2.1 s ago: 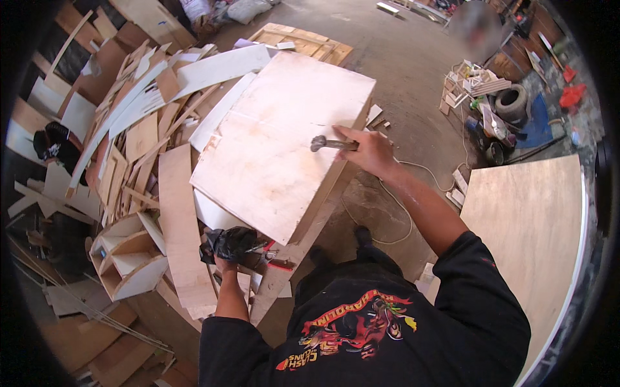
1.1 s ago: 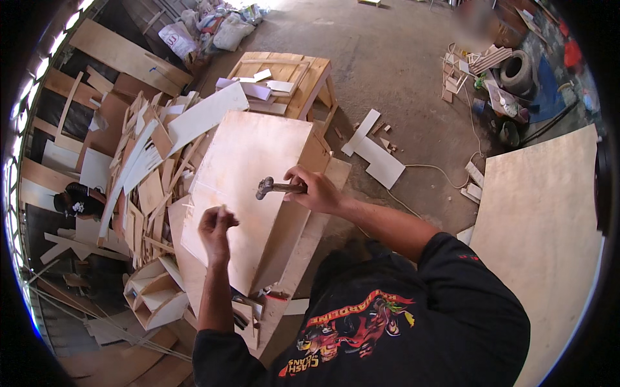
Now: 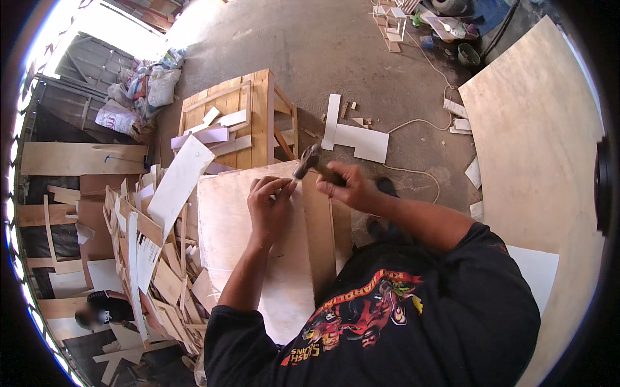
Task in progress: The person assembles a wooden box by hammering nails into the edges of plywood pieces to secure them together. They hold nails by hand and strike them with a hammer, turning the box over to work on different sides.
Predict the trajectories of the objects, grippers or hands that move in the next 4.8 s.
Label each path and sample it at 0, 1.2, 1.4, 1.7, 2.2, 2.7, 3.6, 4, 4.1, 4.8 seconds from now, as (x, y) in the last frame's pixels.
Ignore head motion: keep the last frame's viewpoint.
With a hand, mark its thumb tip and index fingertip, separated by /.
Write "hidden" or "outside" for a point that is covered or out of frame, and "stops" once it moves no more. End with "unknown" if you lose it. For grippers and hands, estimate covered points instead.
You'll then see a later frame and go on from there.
hammer with wooden handle: (322, 168) (333, 161) (322, 168) (316, 174) (314, 174) (317, 168) (314, 173) (313, 173) (312, 175) (319, 165)
left hand: (291, 185)/(290, 181) (294, 187)/(292, 185) (296, 188)/(293, 186) (297, 190)/(293, 187) (299, 191)/(294, 187) (312, 219)/(301, 196) (301, 188)/(294, 188) (301, 188)/(296, 188) (301, 188)/(296, 188) (301, 193)/(298, 188)
right hand: (318, 190)/(322, 186) (342, 175)/(340, 165) (341, 179)/(333, 163) (340, 183)/(330, 164) (339, 180)/(328, 163) (343, 178)/(331, 158) (340, 181)/(326, 163) (336, 182)/(324, 164) (336, 182)/(323, 164) (344, 176)/(334, 158)

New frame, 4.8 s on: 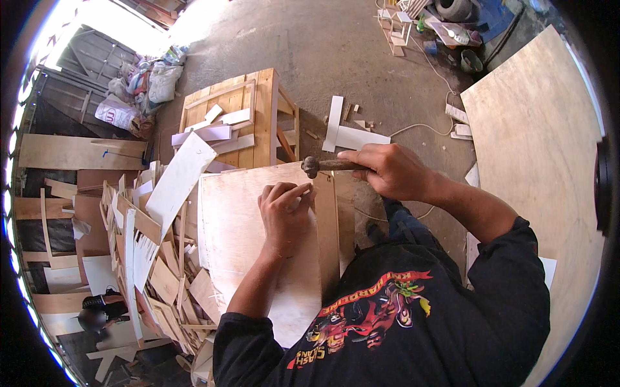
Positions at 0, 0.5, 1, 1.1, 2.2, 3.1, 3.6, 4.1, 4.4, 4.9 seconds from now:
hammer with wooden handle: (331, 165) (333, 169) (335, 175) (330, 179) (321, 178) (324, 179) (329, 178) stops
left hand: (310, 193)/(307, 188) (307, 202)/(307, 188) (310, 203)/(303, 185) (309, 203)/(302, 185) (320, 201)/(308, 187) stops
right hand: (356, 177)/(346, 159) (356, 180)/(346, 162) (333, 201)/(323, 190) (327, 205)/(319, 194) (350, 191)/(332, 165) (354, 188)/(334, 167) (360, 186)/(338, 165) stops

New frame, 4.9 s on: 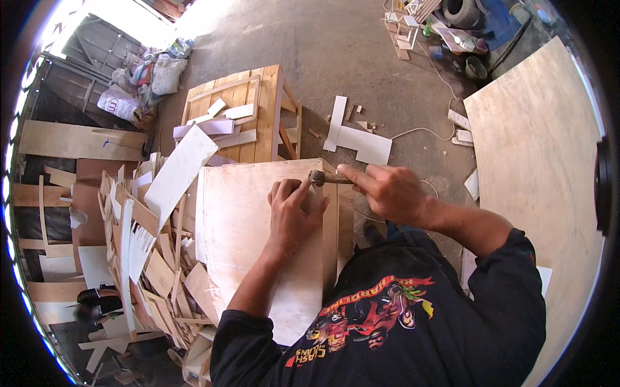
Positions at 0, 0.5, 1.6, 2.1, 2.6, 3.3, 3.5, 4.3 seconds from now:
hammer with wooden handle: (333, 179) (332, 179) (331, 183) (330, 184) (334, 181) (345, 170) (330, 187) (324, 212)
left hand: (325, 201)/(311, 183) (322, 202)/(299, 168) (321, 202)/(300, 168) (321, 201)/(301, 168) (323, 202)/(302, 169) (317, 204)/(307, 177) (314, 208)/(304, 182) (287, 281)/(275, 263)
right hand: (364, 187)/(341, 165) (360, 187)/(341, 167) (361, 190)/(338, 170) (363, 188)/(340, 168) (365, 187)/(341, 168) (347, 193)/(341, 180) (327, 213)/(324, 208) (321, 236)/(314, 216)

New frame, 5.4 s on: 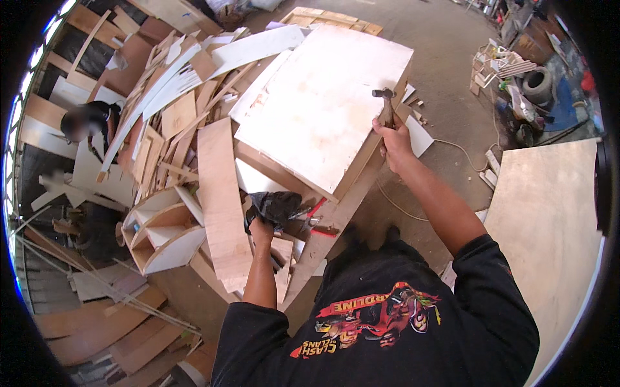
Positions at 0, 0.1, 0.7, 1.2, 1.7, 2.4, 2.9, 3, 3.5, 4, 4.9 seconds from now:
hammer with wooden handle: (387, 109) (389, 109) (390, 111) (389, 110) (389, 110) (392, 107) (389, 88) (385, 87) (386, 85) (375, 80) (396, 75)
small metal nail: hidden hidden hidden hidden hidden (239, 156) (320, 105) (334, 105) (364, 97) (360, 87) (376, 75)
left hand: (267, 215)/(264, 216) (278, 214)/(270, 208) (279, 219)/(267, 204) (275, 216)/(267, 207) (259, 211)/(254, 204) (235, 157)/(238, 155) (321, 106)/(320, 103) (336, 104)/(333, 101) (363, 95)/(355, 89) (357, 88)/(350, 83) (373, 79)/(373, 78)
right hand: (372, 120)/(377, 116) (374, 119)/(379, 116) (374, 123)/(379, 120) (373, 120)/(378, 118) (374, 121)/(379, 119) (373, 122)/(385, 108) (371, 103)/(384, 103) (369, 100)/(380, 102) (377, 90)/(373, 98) (366, 89)/(364, 93) (385, 73)/(377, 81)

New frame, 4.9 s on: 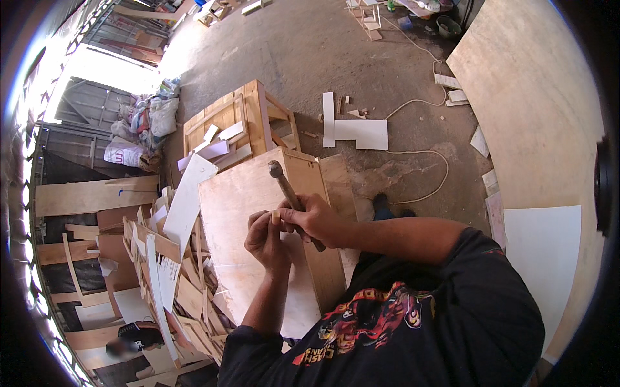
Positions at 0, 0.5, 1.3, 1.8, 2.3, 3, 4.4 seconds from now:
hammer with wooden handle: (290, 195) (341, 166) (338, 175) (320, 184) (293, 202) (294, 203) (297, 208)
small metal nail: (275, 214) (290, 207) (290, 209) (290, 210) (290, 211) (290, 212) hidden
left hand: (277, 216)/(276, 214) (289, 213)/(284, 207) (287, 213)/(283, 208) (288, 215)/(285, 210) (293, 216)/(287, 211) (291, 216)/(286, 211) (299, 231)/(289, 214)
right hand: (278, 210)/(281, 223) (329, 180)/(334, 186) (340, 193)/(343, 190) (333, 199)/(332, 186) (318, 205)/(307, 194) (321, 206)/(310, 193) (320, 208)/(298, 195)

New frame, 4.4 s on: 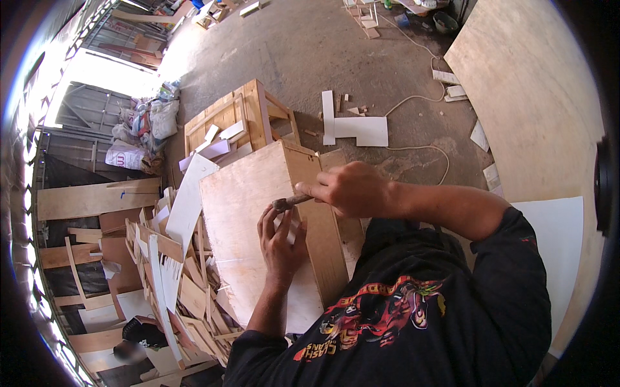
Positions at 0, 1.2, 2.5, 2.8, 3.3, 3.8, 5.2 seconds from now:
hammer with wooden handle: (297, 199) (301, 198) (299, 201) (292, 198) (298, 200) (303, 188) (308, 210)
left hand: (300, 224)/(290, 207) (304, 223)/(290, 210) (303, 224)/(290, 213) (303, 224)/(289, 213) (303, 224)/(289, 212) (303, 223)/(290, 212) (282, 334)/(277, 329)
right hand: (321, 200)/(299, 186) (325, 199)/(301, 184) (325, 197)/(303, 187) (323, 196)/(302, 186) (322, 195)/(309, 189) (326, 195)/(308, 180) (312, 230)/(301, 203)

